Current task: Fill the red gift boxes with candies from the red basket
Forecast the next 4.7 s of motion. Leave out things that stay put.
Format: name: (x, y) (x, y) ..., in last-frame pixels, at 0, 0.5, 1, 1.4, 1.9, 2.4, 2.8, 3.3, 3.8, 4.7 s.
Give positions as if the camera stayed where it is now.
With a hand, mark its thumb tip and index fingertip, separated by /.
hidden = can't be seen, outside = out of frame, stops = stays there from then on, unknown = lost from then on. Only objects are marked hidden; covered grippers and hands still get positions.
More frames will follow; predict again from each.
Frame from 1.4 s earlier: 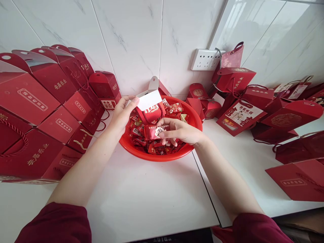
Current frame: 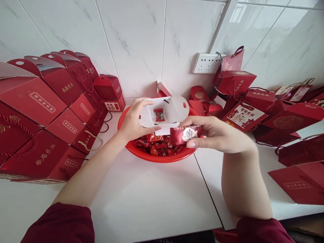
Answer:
small red gift box with gold lettering and rope handle: (162, 113) (166, 132) (159, 119) (155, 111) (155, 113) (155, 110) (156, 111) stops
red candy packet with white emblem: (184, 135) (169, 134) hidden hidden hidden hidden hidden hidden hidden hidden
left hand: (161, 129)/(155, 105) (161, 148)/(168, 118) unknown
right hand: (184, 145)/(176, 134) (176, 132)/(172, 130) (191, 109)/(185, 108) (172, 125)/(168, 129) (165, 149)/(155, 152) (187, 121)/(180, 121) (166, 152)/(167, 162) (174, 136)/(165, 140) (171, 150)/(164, 155) (171, 150)/(159, 149)

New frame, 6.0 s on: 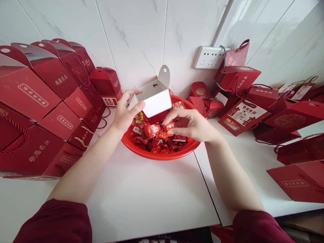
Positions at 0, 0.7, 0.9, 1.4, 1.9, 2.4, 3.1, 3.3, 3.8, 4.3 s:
small red gift box with gold lettering and rope handle: (154, 99) (171, 133) (170, 133) (167, 118) (161, 111) (161, 117) (164, 123) (165, 124) (167, 129) (168, 131)
small red and gold wrapped candy: (169, 126) (192, 120) (174, 111) hidden hidden hidden hidden hidden hidden hidden
left hand: (146, 104)/(142, 93) (161, 145)/(169, 117) (162, 143)/(167, 112) (158, 120)/(155, 103) (151, 105)/(152, 102) (159, 129)/(159, 97) (159, 121)/(160, 109) (159, 126)/(160, 104) (160, 129)/(167, 115) (160, 124)/(167, 111)
right hand: (170, 134)/(165, 126) (191, 124)/(186, 122) (179, 115)/(171, 116) (194, 134)/(193, 136) (174, 121)/(161, 105) (174, 122)/(170, 123) (177, 111)/(176, 111) (175, 118)/(170, 96) (177, 118)/(172, 122) (177, 121)/(172, 125)

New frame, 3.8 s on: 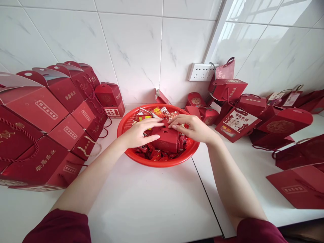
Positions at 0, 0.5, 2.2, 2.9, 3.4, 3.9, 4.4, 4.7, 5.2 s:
small red gift box with gold lettering and rope handle: (165, 138) (167, 139) (165, 131) (167, 131) (171, 129) (172, 122) (112, 55) (103, 65) (106, 77)
left hand: (159, 137)/(165, 124) (159, 133)/(165, 121) (145, 112)/(152, 111) (150, 123)/(147, 102) (154, 148)/(156, 105) (154, 144)/(151, 101) (114, 63)/(90, 37) (113, 67)/(94, 54) (118, 85)/(107, 65)
right hand: (174, 127)/(169, 131) (174, 130)/(170, 133) (167, 124)/(158, 112) (171, 118)/(164, 105) (171, 124)/(165, 103) (174, 122)/(168, 101) (185, 107)/(185, 92) stops

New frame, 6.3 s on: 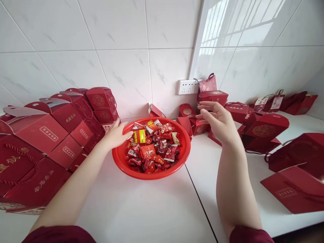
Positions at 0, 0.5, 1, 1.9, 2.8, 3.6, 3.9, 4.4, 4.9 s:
small red gift box with round gold emblem: (200, 126) (200, 126) (199, 127) (155, 134) (153, 152) (149, 152) (148, 148) (150, 143) (153, 141)
left hand: (133, 131)/(128, 122) (147, 184)/(165, 174) (150, 181)/(164, 180) (148, 160)/(145, 136) (143, 147)/(141, 143) (143, 151)/(141, 158) (142, 150)/(140, 158) (147, 151)/(139, 156) (150, 155)/(152, 149)
right hand: (201, 110)/(199, 104) (202, 126)/(198, 122) (198, 123)/(198, 120) (171, 136)/(163, 121) (161, 139)/(158, 139) (149, 153)/(145, 150) (153, 147)/(159, 150) (161, 138)/(163, 149) (166, 138)/(175, 148)

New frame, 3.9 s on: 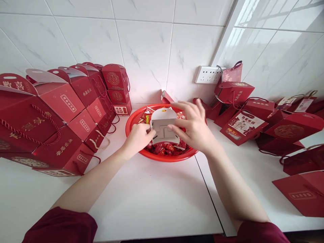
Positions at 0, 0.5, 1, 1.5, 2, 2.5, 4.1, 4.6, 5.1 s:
small red gift box with round gold emblem: (165, 127) (165, 124) (170, 121) (168, 120) (169, 127) (166, 132) hidden (151, 119) (153, 118)
red candy packet with pale emblem: hidden hidden hidden hidden hidden hidden hidden (163, 148) (167, 138)
left hand: (154, 131)/(151, 138) (160, 133)/(151, 136) (163, 136)/(166, 130) (160, 133)/(163, 135) (162, 139)/(165, 140) (161, 141)/(167, 114) unknown
right hand: (169, 127)/(174, 132) (175, 121)/(175, 133) (181, 121)/(190, 131) (179, 121)/(189, 126) (182, 125)/(181, 122) (174, 122)/(166, 118) (167, 144)/(165, 147) (168, 152)/(160, 150) (169, 142)/(171, 142)

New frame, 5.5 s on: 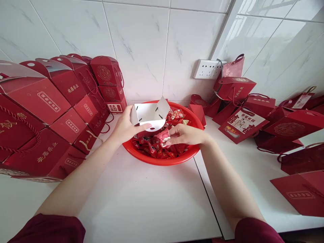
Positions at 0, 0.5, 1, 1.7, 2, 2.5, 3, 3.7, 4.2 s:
small red gift box with round gold emblem: (150, 117) (162, 131) (163, 139) (165, 138) (165, 139) (166, 137) (148, 115) stops
red candy packet with pale emblem: (164, 138) (163, 137) (162, 137) (157, 145) (157, 144) (158, 144) hidden hidden hidden
left hand: (150, 127)/(139, 106) (155, 149)/(154, 113) (153, 157)/(161, 121) (154, 154)/(160, 123) (155, 155)/(162, 123) (158, 153)/(160, 120) (147, 120)/(135, 107) stops

